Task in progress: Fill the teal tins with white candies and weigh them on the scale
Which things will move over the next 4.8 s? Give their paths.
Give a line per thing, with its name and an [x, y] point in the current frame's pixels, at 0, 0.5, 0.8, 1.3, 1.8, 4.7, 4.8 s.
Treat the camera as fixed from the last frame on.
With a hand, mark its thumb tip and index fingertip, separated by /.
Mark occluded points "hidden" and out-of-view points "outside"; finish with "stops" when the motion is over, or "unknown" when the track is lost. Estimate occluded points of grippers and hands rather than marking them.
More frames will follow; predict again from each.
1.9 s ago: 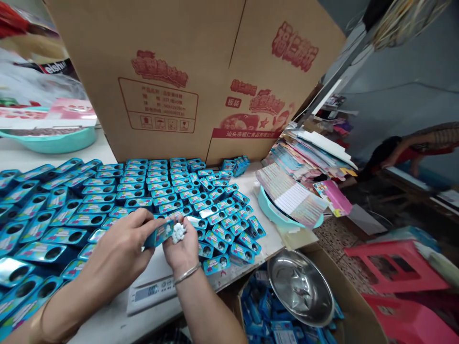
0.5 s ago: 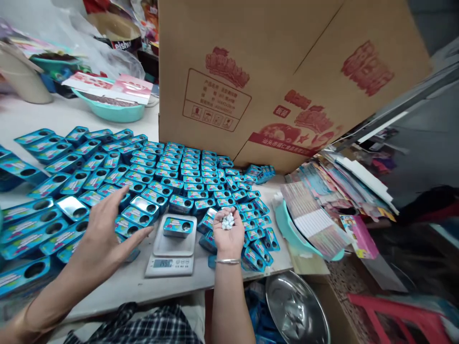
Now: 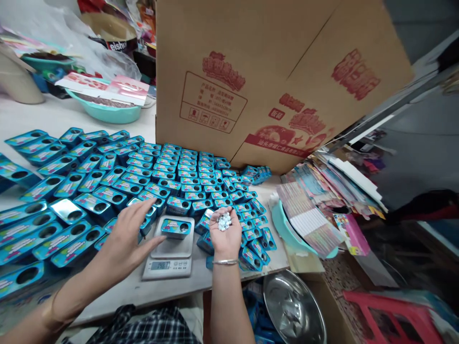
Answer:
teal candy tin: hidden hidden hidden hidden hidden [236, 178] [205, 206]
handful of white candies: [224, 222] [200, 218] [197, 213] [224, 221] [231, 226] hidden [299, 283]
left hand: [163, 234]/[158, 201] [184, 233]/[188, 217] [184, 232]/[189, 219] [167, 232]/[165, 205] [162, 228]/[163, 226] [235, 179]/[230, 169] [204, 207]/[205, 196]
right hand: [230, 209]/[232, 211] [209, 200]/[205, 203] [206, 201]/[202, 204] [229, 203]/[231, 205] [236, 208]/[238, 210] unknown

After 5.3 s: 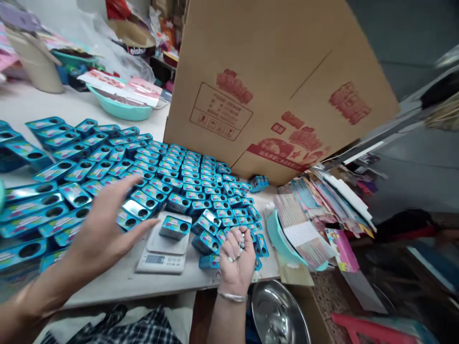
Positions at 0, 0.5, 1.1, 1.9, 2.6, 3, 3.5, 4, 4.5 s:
handful of white candies: [237, 248] [215, 224] [199, 218] [217, 219] [211, 219] [201, 218] [204, 218] [230, 223] [242, 233]
right hand: [245, 229]/[244, 232] [223, 208]/[221, 212] [211, 203]/[205, 206] [223, 206]/[220, 209] [218, 205]/[214, 209] [211, 205]/[206, 209] [212, 206]/[208, 210] [234, 211]/[233, 216] [246, 221]/[246, 225]

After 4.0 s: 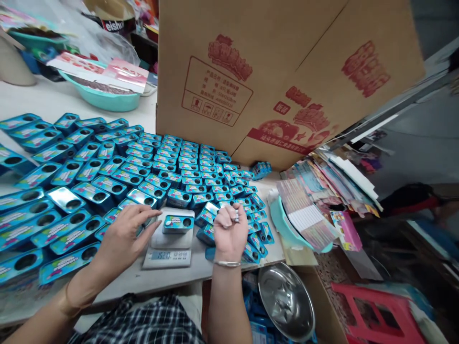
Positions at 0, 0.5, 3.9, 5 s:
handful of white candies: [235, 218] [247, 226] [238, 257] [198, 213]
left hand: [161, 223]/[163, 215] [172, 223]/[168, 222] [104, 244]/[104, 206] [178, 228]/[183, 205]
right hand: [238, 205]/[237, 210] [251, 214]/[251, 218] [248, 240]/[247, 250] [211, 196]/[204, 201]

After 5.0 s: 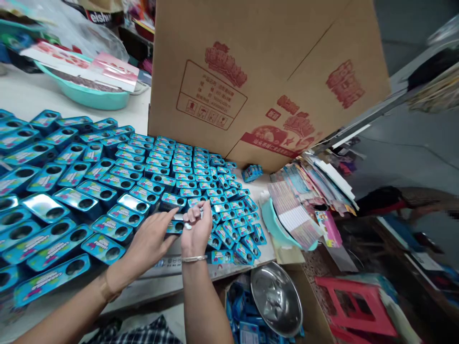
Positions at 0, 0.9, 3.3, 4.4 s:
teal candy tin: [174, 226] [174, 226] [208, 273] [228, 229]
handful of white candies: [194, 218] [260, 257] hidden hidden
left hand: [173, 233]/[178, 210] [122, 245]/[120, 218] [205, 275]/[213, 262] [226, 231]/[232, 223]
right hand: [208, 200]/[201, 205] [267, 240]/[266, 247] [197, 294]/[197, 273] [231, 229]/[261, 231]

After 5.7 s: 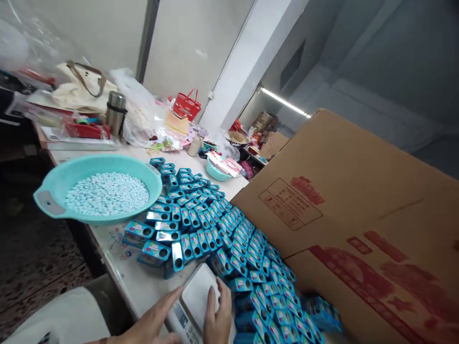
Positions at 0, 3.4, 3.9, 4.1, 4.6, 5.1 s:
white digital scale: [199, 306] hidden hidden hidden [204, 295] [204, 295]
teal candy tin: hidden hidden hidden hidden outside [175, 270]
teal candy tin: hidden hidden hidden hidden outside [219, 318]

